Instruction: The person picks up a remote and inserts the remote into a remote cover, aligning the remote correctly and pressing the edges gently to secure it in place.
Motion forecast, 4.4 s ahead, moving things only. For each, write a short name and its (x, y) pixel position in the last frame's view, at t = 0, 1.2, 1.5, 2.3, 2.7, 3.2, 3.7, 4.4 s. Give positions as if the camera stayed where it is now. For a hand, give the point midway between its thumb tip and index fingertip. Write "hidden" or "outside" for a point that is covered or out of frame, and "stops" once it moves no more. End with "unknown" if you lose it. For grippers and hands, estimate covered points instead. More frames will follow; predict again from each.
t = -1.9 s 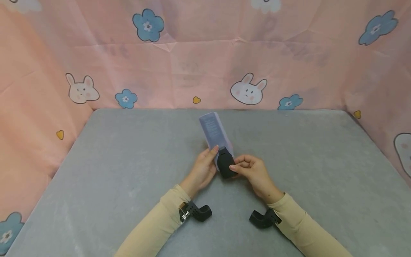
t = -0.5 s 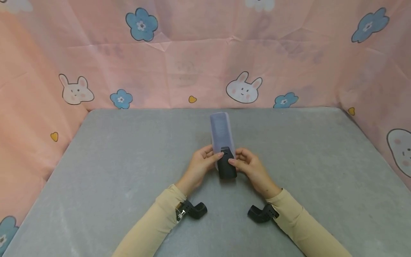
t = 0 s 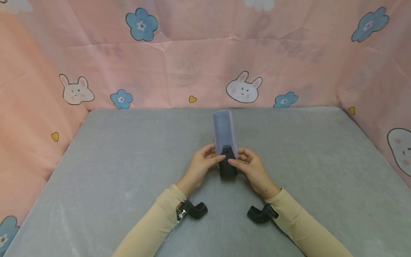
left hand: (228, 150) (225, 152) (224, 152) (226, 154) (225, 154) (223, 158) (227, 155) (229, 158)
right hand: (235, 157) (237, 155) (238, 155) (237, 154) (237, 155) (236, 156) (240, 153) (241, 151)

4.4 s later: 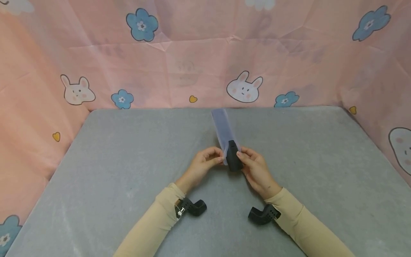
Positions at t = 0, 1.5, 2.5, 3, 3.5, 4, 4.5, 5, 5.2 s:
black remote control: (229, 142) (226, 147) (218, 146) (217, 145) (222, 147) stops
translucent lavender remote cover: (225, 134) (222, 140) (215, 138) (214, 136) (220, 138) stops

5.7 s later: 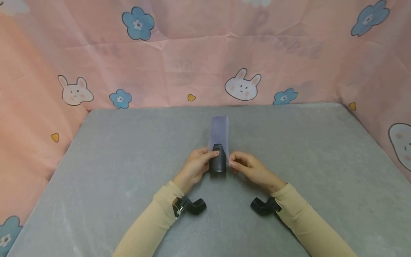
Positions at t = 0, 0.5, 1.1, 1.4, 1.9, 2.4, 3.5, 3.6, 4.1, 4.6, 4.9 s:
black remote control: (218, 147) (217, 143) (219, 146) (219, 147) (217, 150) (218, 151) (220, 152) (220, 152) (218, 148) (215, 146) (209, 143)
translucent lavender remote cover: (220, 139) (214, 134) (215, 138) (216, 139) (213, 142) (214, 143) (214, 145) (214, 145) (213, 142) (210, 141) (205, 138)
left hand: (226, 152) (227, 150) (226, 150) (226, 151) (224, 146) (222, 149) (224, 152) (224, 151) (225, 147) (226, 151) (219, 147)
right hand: (235, 164) (238, 156) (237, 154) (237, 156) (235, 158) (235, 159) (237, 157) (237, 157) (238, 155) (237, 156) (235, 157)

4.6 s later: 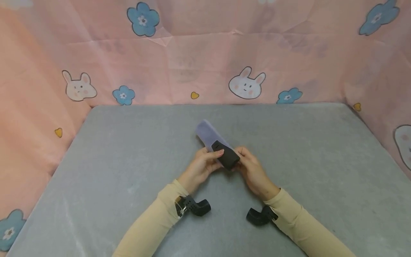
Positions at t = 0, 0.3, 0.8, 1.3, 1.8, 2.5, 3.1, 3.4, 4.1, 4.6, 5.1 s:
black remote control: (218, 145) (212, 142) (208, 135) (225, 144) (244, 153) (250, 150) (253, 149) (254, 149) (252, 150) (249, 150) (255, 143)
translucent lavender remote cover: (214, 139) (209, 137) (207, 132) (225, 141) (245, 150) (251, 147) (253, 147) (254, 146) (252, 148) (248, 147) (254, 143)
left hand: (229, 150) (223, 145) (221, 142) (233, 155) (242, 166) (243, 168) stops
right hand: (240, 155) (239, 156) (232, 161) (241, 148) (247, 143) (255, 136) (256, 135) (257, 135) (254, 137) (250, 142) (255, 137)

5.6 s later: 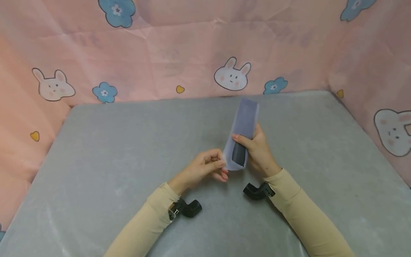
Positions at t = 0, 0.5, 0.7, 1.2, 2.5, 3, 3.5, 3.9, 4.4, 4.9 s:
black remote control: (243, 133) (244, 134) (245, 134) (242, 136) (251, 134) (252, 134) (246, 136) (258, 133) (250, 136) (249, 139)
translucent lavender remote cover: (242, 134) (243, 135) (244, 135) (241, 137) (251, 134) (252, 134) (246, 136) (258, 133) (250, 136) (249, 139)
left hand: (230, 165) (227, 165) (226, 165) (233, 168) (229, 165) (240, 171) (239, 169) (242, 176) (243, 167) (239, 165)
right hand: (243, 128) (245, 126) (245, 125) (242, 127) (256, 118) (261, 118) (255, 121) (265, 118) (257, 122) (252, 122)

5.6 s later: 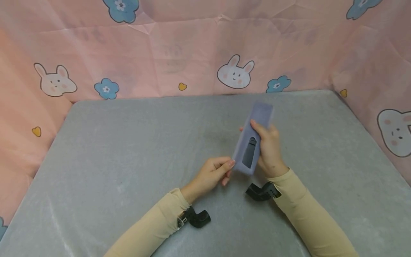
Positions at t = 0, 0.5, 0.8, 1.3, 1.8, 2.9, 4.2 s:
black remote control: (254, 137) (252, 141) (248, 142) (244, 139) (247, 140) (239, 142) (226, 143)
translucent lavender remote cover: (254, 137) (252, 141) (248, 142) (244, 139) (247, 140) (239, 142) (226, 143)
left hand: (237, 170) (247, 174) (251, 176) (248, 168) (246, 168) (244, 168) (239, 156)
right hand: (257, 119) (254, 122) (250, 123) (246, 124) (250, 118) (246, 125) (230, 137)

